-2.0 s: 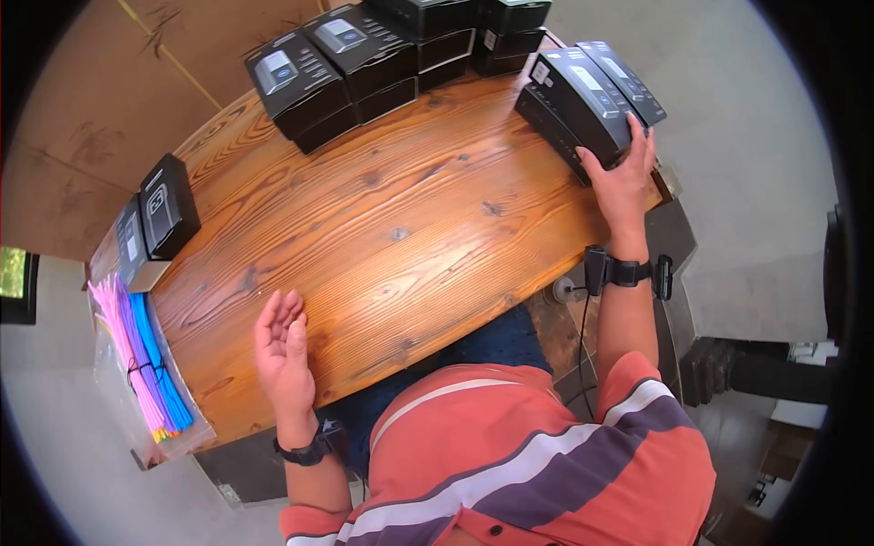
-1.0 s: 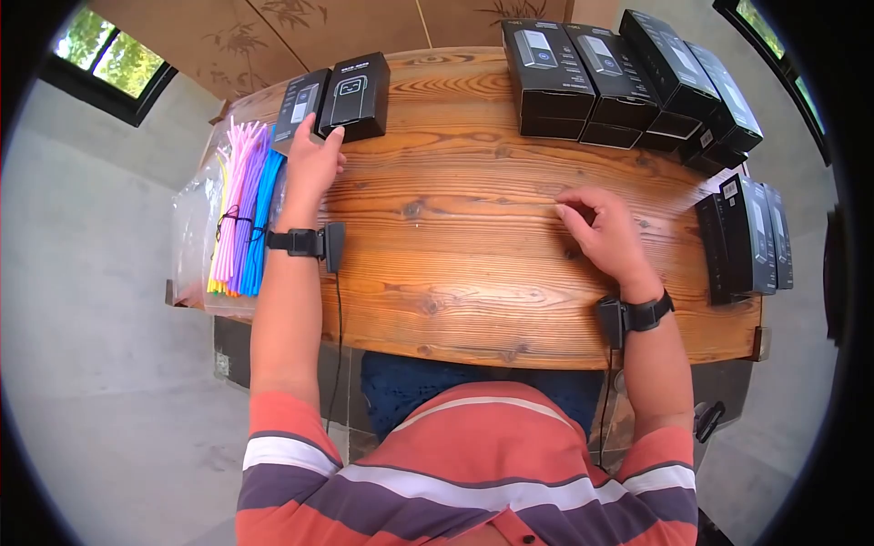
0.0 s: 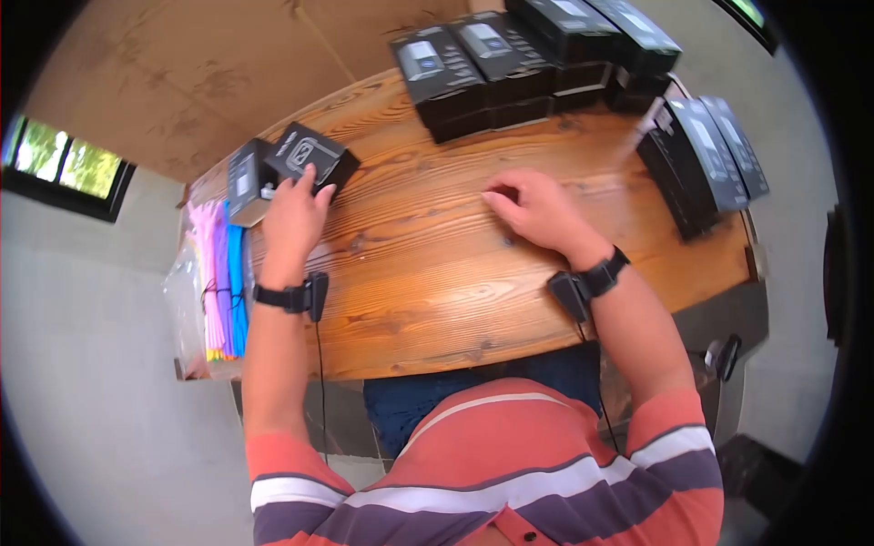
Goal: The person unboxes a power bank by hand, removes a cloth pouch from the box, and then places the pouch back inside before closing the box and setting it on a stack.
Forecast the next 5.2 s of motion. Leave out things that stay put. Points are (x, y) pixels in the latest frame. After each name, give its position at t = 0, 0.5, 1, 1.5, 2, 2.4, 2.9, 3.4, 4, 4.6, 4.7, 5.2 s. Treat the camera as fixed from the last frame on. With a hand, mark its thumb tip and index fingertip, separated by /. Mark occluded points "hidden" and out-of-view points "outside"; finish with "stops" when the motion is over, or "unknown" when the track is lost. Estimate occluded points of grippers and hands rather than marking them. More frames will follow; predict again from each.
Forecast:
black power bank box with white robot drawing: (313, 160) (371, 184) (376, 201) (441, 231) (416, 245) (410, 252) (418, 246) (418, 244) (423, 241) (433, 239) stops
left hand: (331, 188)/(310, 169) (436, 247)/(432, 191) (371, 180)/(344, 163) (447, 276)/(431, 196) (333, 265)/(314, 192) (313, 260)/(316, 204) (351, 252)/(323, 200) (346, 250)/(325, 199) (345, 265)/(339, 195) (397, 259)/(389, 215) stops
right hand: (489, 196)/(489, 191) (492, 197)/(490, 193) (488, 207)/(487, 189) (492, 268)/(457, 176) (464, 269)/(448, 221) (466, 280)/(455, 264) (455, 256)/(434, 204) (476, 309)/(441, 196) (463, 243)/(452, 215) (493, 202)/(482, 197) (493, 201)/(481, 192) (482, 223)/(481, 201)

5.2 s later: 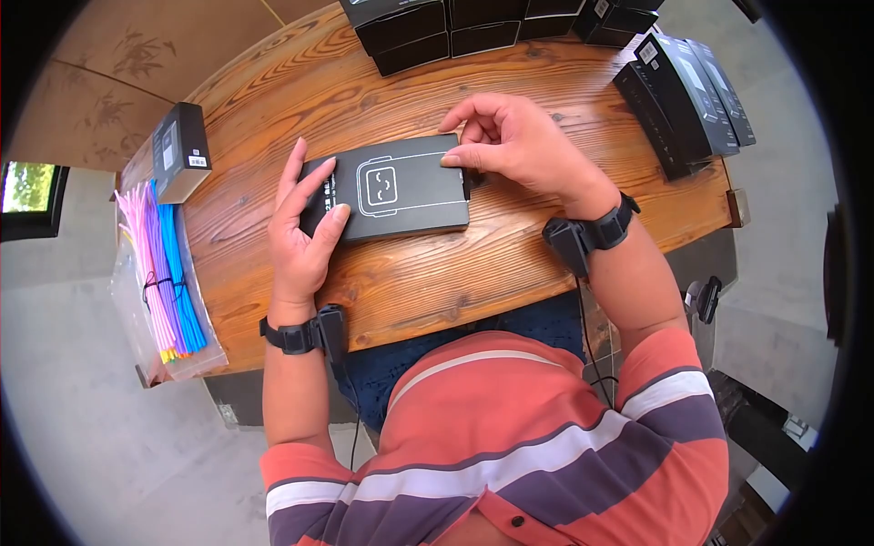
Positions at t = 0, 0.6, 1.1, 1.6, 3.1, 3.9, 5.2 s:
black power bank box with white robot drawing: (389, 188) (385, 187) (382, 188) (370, 195) (388, 171) (400, 155) hidden
black printed box sleeve: (180, 152) (180, 152) (180, 152) (180, 152) (265, 173) (302, 174) outside
left hand: (344, 210)/(331, 162) (340, 208)/(328, 163) (340, 210)/(331, 164) (309, 195)/(307, 160) (190, 166)/(191, 165) (244, 179)/(241, 166) (270, 140)/(308, 133)
right hand: (447, 160)/(444, 134) (468, 165)/(446, 143) (459, 177)/(459, 166) (450, 239)/(430, 167) (465, 203)/(452, 148) (456, 200)/(437, 138) outside

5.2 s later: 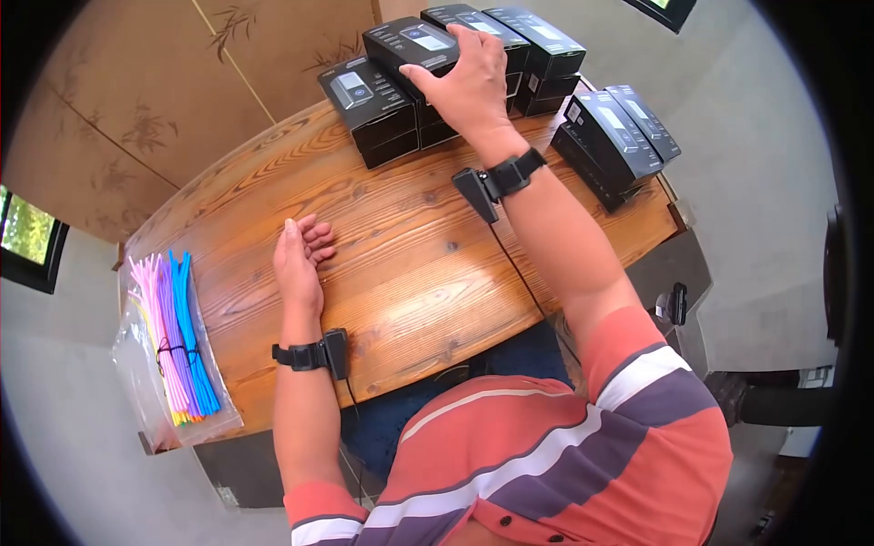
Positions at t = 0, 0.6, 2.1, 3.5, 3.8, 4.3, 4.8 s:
black sleeved power bank box: (613, 135) (613, 135) (363, 83) (370, 81) stops
black sleeved power bank box: (646, 121) (646, 121) (646, 121) (633, 123) (634, 123) (630, 123) (594, 71)
left hand: (285, 221)/(314, 217) (291, 222)/(314, 219) (306, 219)/(326, 219) stops
right hand: (411, 71)/(452, 30) (425, 90)/(442, 69) (352, 129)/(389, 80) (637, 165)/(663, 131) (637, 163)/(668, 131) (639, 165)/(660, 128) (592, 103)/(613, 69)

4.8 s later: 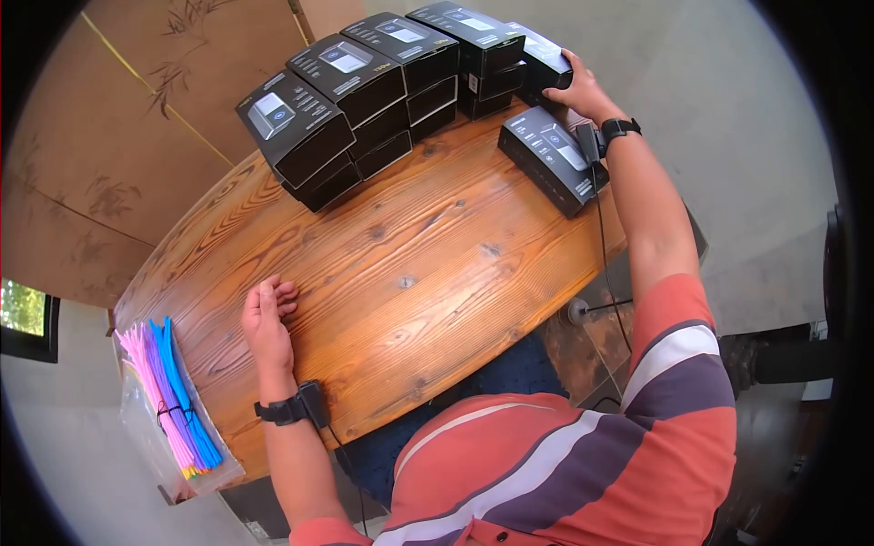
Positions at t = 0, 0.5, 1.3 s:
black sleeved power bank box: (541, 56) (525, 57) (521, 59)
right hand: (545, 91)/(563, 49) (519, 85)/(526, 40) (566, 207)/(573, 147)

